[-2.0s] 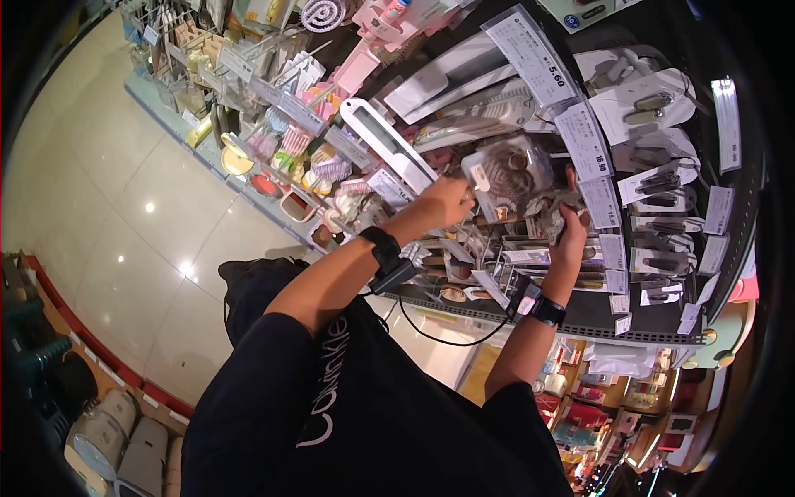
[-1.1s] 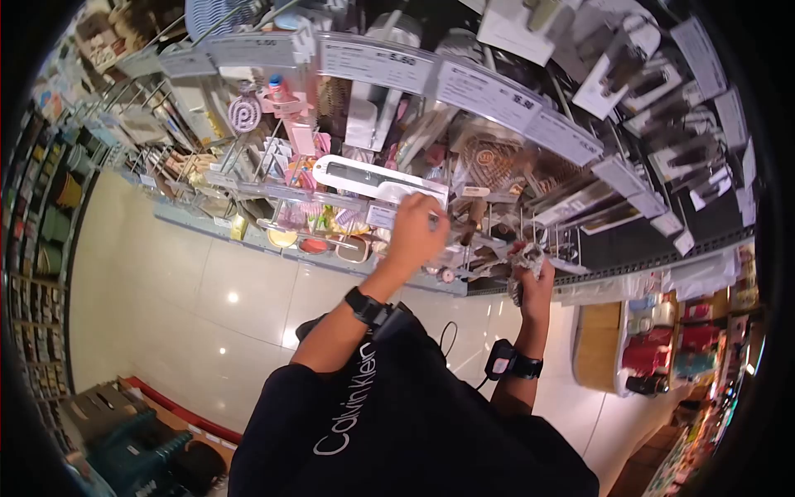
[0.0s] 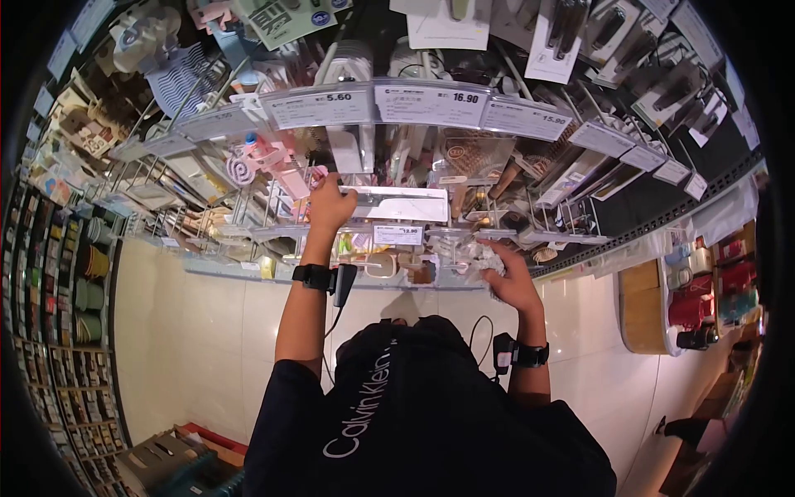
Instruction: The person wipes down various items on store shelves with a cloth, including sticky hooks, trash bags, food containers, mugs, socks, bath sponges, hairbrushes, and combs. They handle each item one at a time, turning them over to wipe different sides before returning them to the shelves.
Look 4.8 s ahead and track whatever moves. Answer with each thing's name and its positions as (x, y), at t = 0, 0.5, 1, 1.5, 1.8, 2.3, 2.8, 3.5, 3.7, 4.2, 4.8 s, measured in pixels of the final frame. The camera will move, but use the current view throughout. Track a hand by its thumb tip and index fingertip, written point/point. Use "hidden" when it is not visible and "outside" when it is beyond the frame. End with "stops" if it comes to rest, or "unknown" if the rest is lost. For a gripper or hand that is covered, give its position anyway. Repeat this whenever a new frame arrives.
crumpled gray cloth: (476, 260) (481, 266) (410, 240) (457, 265) (446, 309) (471, 307) (428, 271) hidden hidden hidden hidden
black comb on white card: (388, 204) (377, 202) (368, 261) (468, 277) (495, 313) (450, 324) (404, 276) (338, 215) (335, 183) (322, 183) (341, 166)
left hand: (352, 191)/(337, 177) (329, 199)/(326, 192) (321, 236)/(329, 232) (399, 255)/(420, 249) (434, 280)/(450, 279) (433, 305)/(438, 270) (400, 265)/(420, 232) (320, 187)/(342, 183) (330, 150)/(345, 147) (330, 145)/(339, 136) (336, 130)/(333, 110)
right hand: (486, 273)/(483, 241) (480, 279)/(478, 254) (424, 268)/(420, 228) (460, 294)/(465, 248) (454, 324)/(463, 281) (465, 323)/(465, 310) (425, 286)/(441, 255) (350, 248)/(337, 216) (350, 201)/(338, 153) (334, 162)/(330, 131) (346, 146)/(351, 144)

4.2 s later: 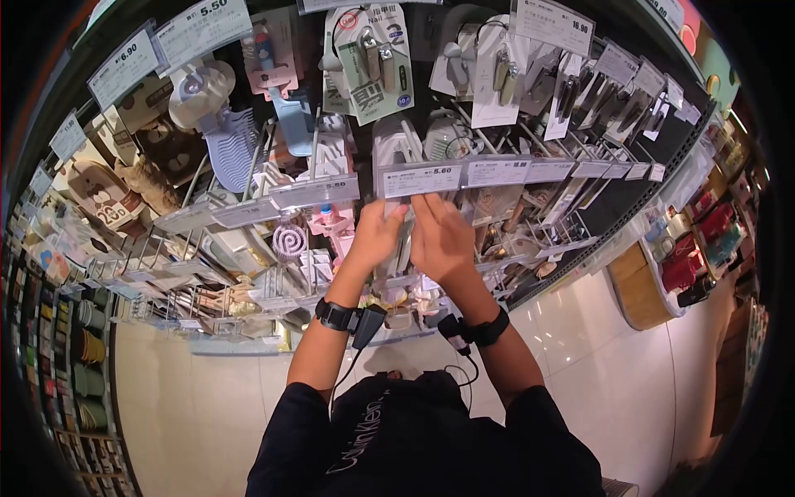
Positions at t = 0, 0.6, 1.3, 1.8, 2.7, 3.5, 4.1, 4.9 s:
crumpled gray cloth: hidden hidden (545, 312) (636, 322) (654, 271) (660, 255) (669, 252) (663, 267)
black comb on white card: (397, 242) (399, 226) (406, 212) hidden hidden hidden hidden hidden
yellow comb on white card: hidden hidden hidden (616, 183) (616, 196) (660, 225) (667, 239) (667, 242)
left hand: (404, 208)/(405, 200) (395, 195)/(386, 178) (422, 293)/(422, 286) (580, 295)/(582, 291) (606, 195)/(599, 188) (653, 234)/(645, 224) (653, 244)/(652, 242) (654, 242)/(652, 238)
right hand: (422, 222)/(418, 197) (411, 208)/(413, 206) (556, 308)/(555, 296) (640, 317)/(640, 309) (656, 269)/(655, 263) (661, 252)/(658, 245) (667, 259)/(671, 240) (659, 283)/(666, 261)

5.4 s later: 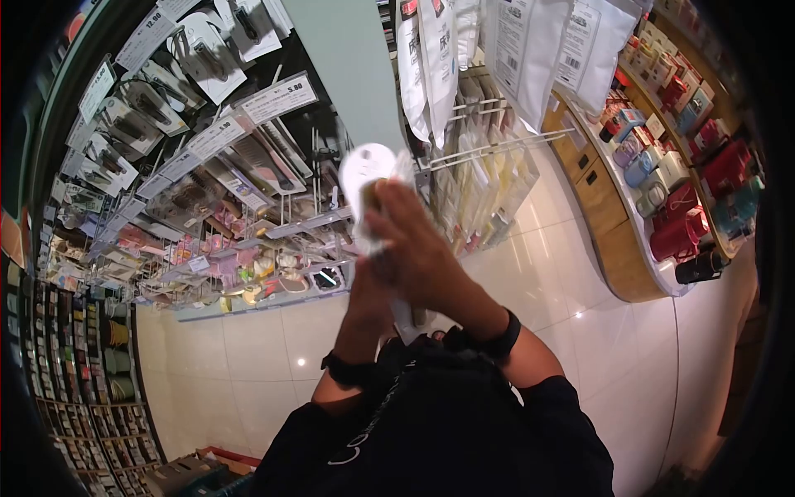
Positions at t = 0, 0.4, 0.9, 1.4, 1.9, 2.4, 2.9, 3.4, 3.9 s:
crumpled gray cloth: (380, 252) (387, 280) (360, 266) hidden hidden hidden hidden hidden hidden
yellow comb on white card: (388, 239) (314, 240) (346, 251) (314, 193) (277, 135) (274, 134) (272, 141) (282, 138) hidden
left hand: (353, 246)/(389, 221) (292, 227)/(320, 206) (331, 247)/(354, 223) (319, 194)/(314, 176) (299, 155)/(292, 135) (290, 152)/(288, 131) (294, 162)/(289, 136) (301, 155)/(293, 133) (325, 180)/(310, 171)
right hand: (379, 256)/(369, 216) (372, 335)/(352, 308) (368, 277)/(353, 241) (354, 222)/(330, 187) (299, 146)/(290, 119) (299, 154)/(292, 118) (297, 160)/(295, 124) (298, 153)/(292, 121) (314, 191)/(315, 175)

